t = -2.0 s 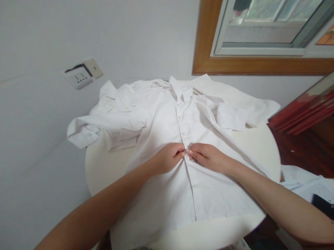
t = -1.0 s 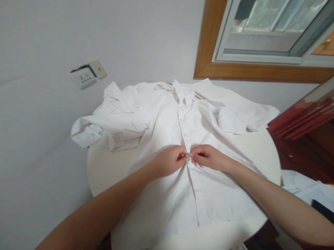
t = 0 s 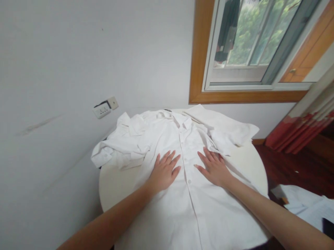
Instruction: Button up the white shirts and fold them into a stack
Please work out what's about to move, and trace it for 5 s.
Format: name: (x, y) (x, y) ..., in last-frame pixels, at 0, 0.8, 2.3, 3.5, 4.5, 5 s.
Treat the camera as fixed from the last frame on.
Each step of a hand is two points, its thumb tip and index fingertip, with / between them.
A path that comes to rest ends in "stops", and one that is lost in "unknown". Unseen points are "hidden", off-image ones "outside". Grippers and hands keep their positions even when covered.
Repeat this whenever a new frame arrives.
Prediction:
white button-up shirt: (189, 179) (196, 189) (194, 182) stops
left hand: (179, 167)/(180, 157) (188, 196)/(185, 181) (175, 140)/(172, 132) (172, 137)/(170, 136) (178, 140)/(176, 134) (182, 142)/(178, 135)
right hand: (198, 166)/(199, 153) (207, 176)/(206, 164) (199, 141)/(200, 134) (195, 140)/(195, 140) unknown

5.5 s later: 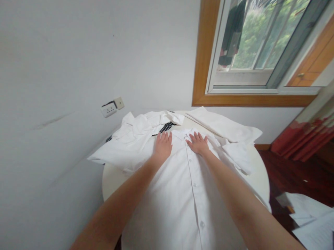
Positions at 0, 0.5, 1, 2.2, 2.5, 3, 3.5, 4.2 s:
left hand: (171, 143)/(171, 134) (148, 152)/(143, 149) (143, 147)/(141, 148) (158, 152)/(157, 148) (150, 151)/(153, 150) (176, 146)/(180, 140) (186, 158)/(193, 157) (163, 141)/(166, 134)

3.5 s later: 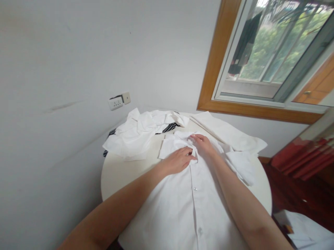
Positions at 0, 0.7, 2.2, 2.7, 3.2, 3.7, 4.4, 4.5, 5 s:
left hand: (188, 160)/(196, 160) (167, 140)/(171, 134) (178, 166)/(182, 158) (174, 164)/(180, 158) (149, 155)/(152, 152) (143, 158)/(147, 159) (161, 136)/(158, 137) (157, 131)/(155, 132) (157, 136)/(154, 137)
right hand: (193, 135)/(189, 138) (199, 141)/(197, 140) (211, 167)/(209, 168) (246, 189)/(240, 189) (252, 199)/(247, 198) (244, 186)/(239, 195) (239, 177)/(230, 168) (237, 178)/(227, 168) (232, 182)/(225, 175)

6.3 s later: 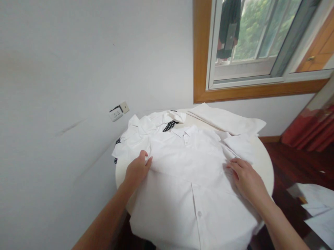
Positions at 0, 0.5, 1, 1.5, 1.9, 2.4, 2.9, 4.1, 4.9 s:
left hand: (150, 157)/(147, 156) (152, 155)/(150, 154) (150, 157)/(153, 156) (170, 163)/(168, 151) (163, 159)/(161, 149) (189, 165)/(189, 154) (189, 165)/(189, 154) (179, 165)/(171, 145) (151, 170)/(148, 173)
right hand: (235, 170)/(227, 168) (234, 171)/(225, 166) (233, 170)/(225, 166) (211, 179)/(209, 165) (211, 179)/(209, 165) (225, 156)/(219, 152) (241, 132)/(241, 134) (209, 130)/(203, 130) (221, 128)/(220, 129)

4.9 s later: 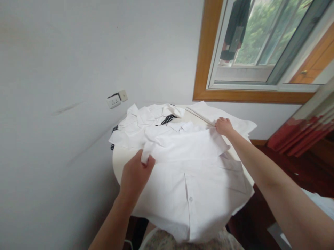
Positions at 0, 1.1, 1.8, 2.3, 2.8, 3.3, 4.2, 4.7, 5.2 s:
left hand: (150, 156)/(147, 159) (129, 174)/(129, 163) (125, 176)/(124, 167) (131, 176)/(128, 166) (131, 177)/(127, 167) (130, 179)/(127, 169) (169, 174)/(171, 164) (170, 176)/(166, 163) (162, 177)/(159, 165)
right hand: (217, 126)/(216, 127) (210, 126)/(206, 125) (207, 129)/(206, 128) (222, 152)/(218, 143) (232, 151)/(228, 149) (188, 158)/(185, 148) (184, 158)/(178, 154) (196, 141)/(196, 135) (202, 134)/(203, 129)

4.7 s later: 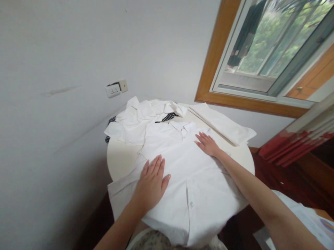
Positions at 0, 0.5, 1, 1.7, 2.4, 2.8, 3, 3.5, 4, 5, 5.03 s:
white button-up shirt: (187, 178) (187, 178) (187, 178) (187, 178) (187, 178) (187, 178) (187, 178) (187, 178) (187, 178) (184, 168) (184, 168)
left hand: (168, 176)/(165, 162) (160, 177)/(158, 163) (164, 151)/(166, 142) (156, 137)/(157, 131) (169, 132)/(169, 127) (169, 132)/(168, 125) (169, 132)/(168, 126) (169, 132)/(169, 126) (170, 132)/(167, 126) (168, 122)/(169, 118) (168, 122)/(169, 118)
right hand: (197, 143)/(196, 136) (202, 136)/(203, 131) (168, 153)/(165, 144) unknown

